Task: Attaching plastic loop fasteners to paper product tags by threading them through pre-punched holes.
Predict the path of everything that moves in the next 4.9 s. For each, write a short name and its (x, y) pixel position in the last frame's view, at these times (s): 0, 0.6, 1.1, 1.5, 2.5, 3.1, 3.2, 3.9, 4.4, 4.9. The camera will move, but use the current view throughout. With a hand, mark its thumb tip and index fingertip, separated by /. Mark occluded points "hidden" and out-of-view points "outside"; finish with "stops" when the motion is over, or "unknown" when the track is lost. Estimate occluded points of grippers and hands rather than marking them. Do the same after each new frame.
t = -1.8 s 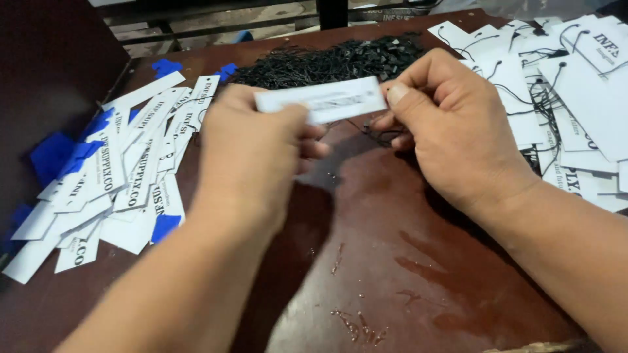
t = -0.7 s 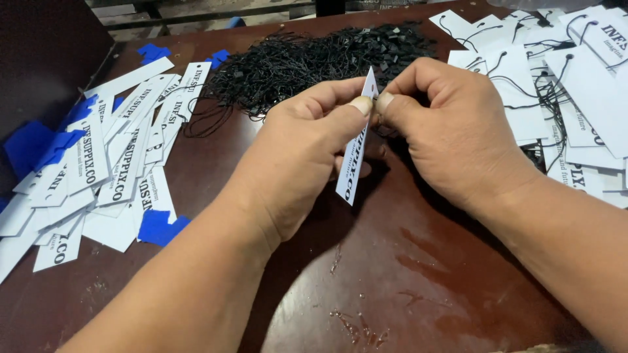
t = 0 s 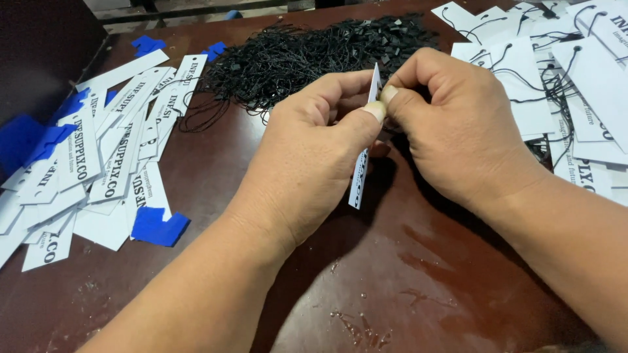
white paper product tag: (366, 137) (367, 144) (360, 171) (357, 161) (396, 102) (408, 81) (414, 76) (444, 43) (452, 39) hidden
black string loop fastener: (385, 123) (383, 122) (382, 105) (354, 106) (388, 78) (405, 56) (411, 42) (442, 9) (454, 8) hidden
left hand: (379, 109)/(396, 83) (373, 121)/(397, 95) (361, 100)/(356, 118) (341, 92)/(338, 114) (357, 102)/(360, 106) (362, 119)/(348, 133) (349, 104)/(341, 122) (335, 112)/(348, 123) (339, 117)/(351, 124) (315, 105)/(329, 95)
right hand: (391, 94)/(391, 110) (387, 97)/(388, 113) (364, 108)/(366, 118) (373, 125)/(366, 120) (409, 84)/(415, 67) (411, 93)/(425, 43) (424, 87)/(424, 49) (430, 75)/(451, 12) (442, 66)/(464, 5) unknown

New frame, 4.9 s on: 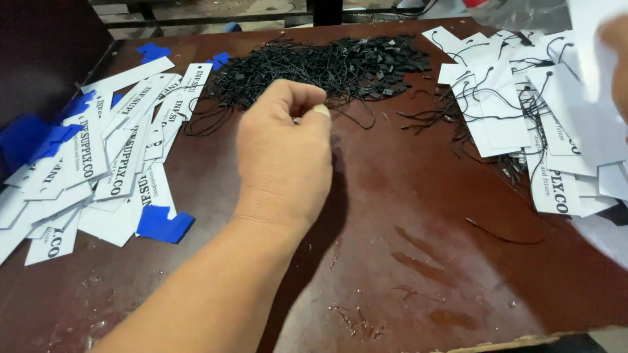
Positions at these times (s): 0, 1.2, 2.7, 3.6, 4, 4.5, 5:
left hand: (318, 114)/(330, 106) (351, 122)/(361, 122) (314, 99)/(323, 102) (252, 127)/(255, 130) (267, 143)/(267, 147) (311, 163)/(310, 163) (296, 162)/(305, 158)

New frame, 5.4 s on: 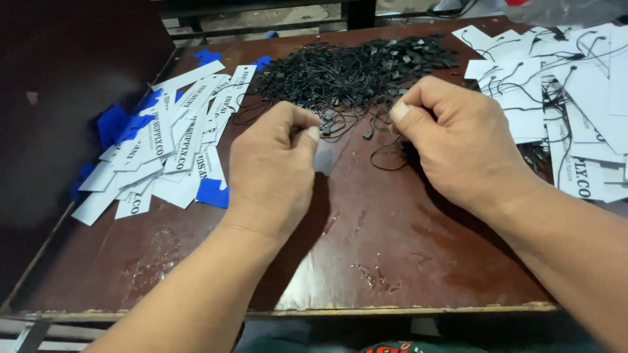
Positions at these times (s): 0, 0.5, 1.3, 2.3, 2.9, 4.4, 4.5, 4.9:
white paper product tag: (156, 128) (156, 128) (156, 128) (156, 128) (156, 128) (129, 98) (126, 86) (211, 68)
black string loop fastener: (389, 152) (402, 140) (388, 148) (390, 148) (387, 154) (398, 154) stops
left hand: (311, 134)/(322, 132) (390, 134)/(389, 106) (371, 125)/(376, 133) (368, 131)/(373, 113) (368, 119)/(374, 96) (134, 98)/(124, 95) (128, 86)/(126, 90) (209, 74)/(196, 55)
right hand: (400, 110)/(401, 132) (399, 106)/(398, 124) (397, 108)/(397, 127) (409, 103)/(404, 84) (381, 134)/(377, 141) (391, 118)/(396, 135) stops

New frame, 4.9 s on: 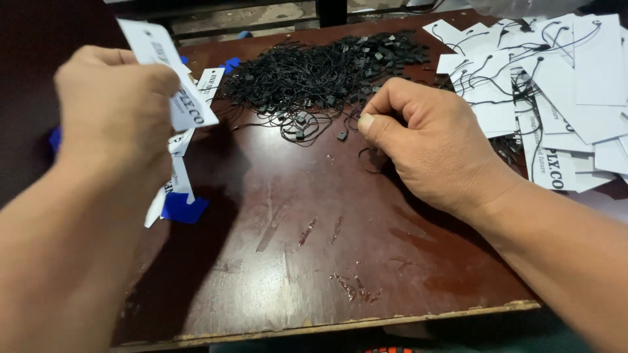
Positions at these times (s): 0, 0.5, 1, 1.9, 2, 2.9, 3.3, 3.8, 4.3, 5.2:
white paper product tag: (169, 75) (268, 126) (356, 148) (348, 154) (351, 156) (347, 168) (369, 171) (381, 152) (392, 133) (390, 80)
black string loop fastener: (370, 157) (368, 157) (385, 155) (375, 154) (375, 155) (370, 157) (387, 160) (346, 112) (343, 89) (397, 77)
left hand: (166, 81)/(149, 61) (264, 123)/(255, 88) (360, 139)/(377, 103) (361, 108)/(373, 111) (352, 105)/(365, 114) (352, 111)/(349, 134) (340, 110)/(343, 131) (330, 107)/(334, 125) (290, 90)/(306, 95) (322, 88)/(302, 108)
right hand: (364, 121)/(368, 138) (363, 121)/(367, 138) (381, 103)/(384, 117) (367, 111)/(374, 131) (365, 113)/(368, 131) (359, 126)/(366, 140) (367, 103)/(360, 142) (385, 120)/(370, 122) (404, 94)/(404, 75) (408, 96)/(412, 51)

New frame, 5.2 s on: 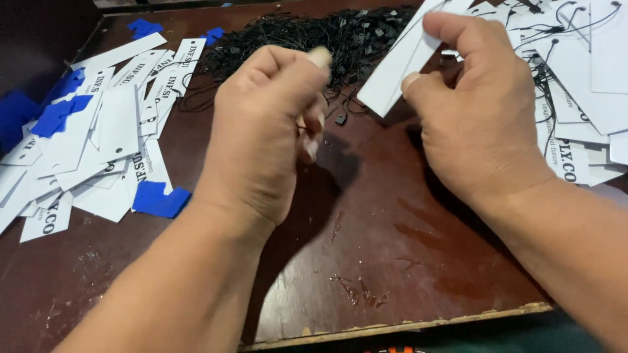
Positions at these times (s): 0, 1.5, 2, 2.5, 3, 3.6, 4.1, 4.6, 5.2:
white paper product tag: (407, 57) hidden (523, 72) stops
black string loop fastener: (412, 54) hidden (525, 27) stops
black string loop fastener: hidden hidden hidden (363, 89) (366, 87) (365, 86) (363, 91) (372, 77) (413, 62)
left hand: (328, 63)/(304, 86) (345, 102)/(342, 109) (356, 97)/(355, 103) (345, 83)/(351, 95) (354, 72)/(349, 88) (358, 84)/(355, 71) (346, 88)/(346, 83) (375, 84)/(359, 66) (350, 61)/(347, 70)
right hand: (422, 77)/(429, 25) (489, 12)/(526, 39) (381, 79)/(373, 83) (386, 83)/(375, 87) (377, 84)/(383, 89) (380, 85)/(376, 86) (380, 88)/(382, 91) (387, 78)/(386, 76) (440, 28)/(429, 18)

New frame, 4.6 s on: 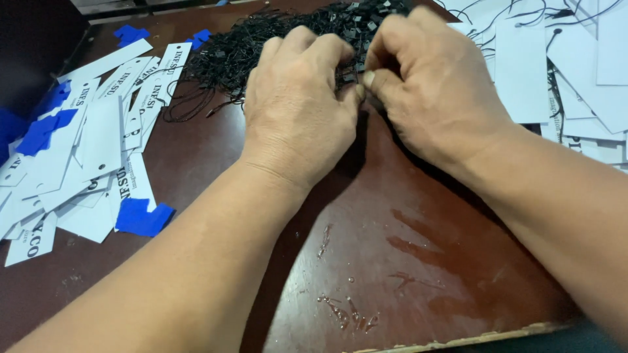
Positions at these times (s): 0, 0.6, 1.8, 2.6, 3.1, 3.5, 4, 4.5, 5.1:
black string loop fastener: (359, 78) (400, 61) (403, 64) (376, 85) (363, 89) (359, 78) (389, 81) (380, 81) (379, 75)
left hand: (363, 85)/(345, 67) (333, 63)/(331, 73) (326, 61)/(328, 71) (341, 66)/(341, 74) (343, 69)/(345, 75) (363, 75)/(352, 79) (334, 65)/(343, 75) (327, 55)/(331, 68) (319, 59)/(330, 68)
right hand: (375, 78)/(374, 76) (428, 22)/(415, 12) (426, 14)/(405, 45) (377, 49)/(375, 69) (367, 57)/(367, 79) (370, 64)/(355, 71) (408, 37)/(398, 60) (398, 46)/(398, 71) (393, 43)/(394, 69)

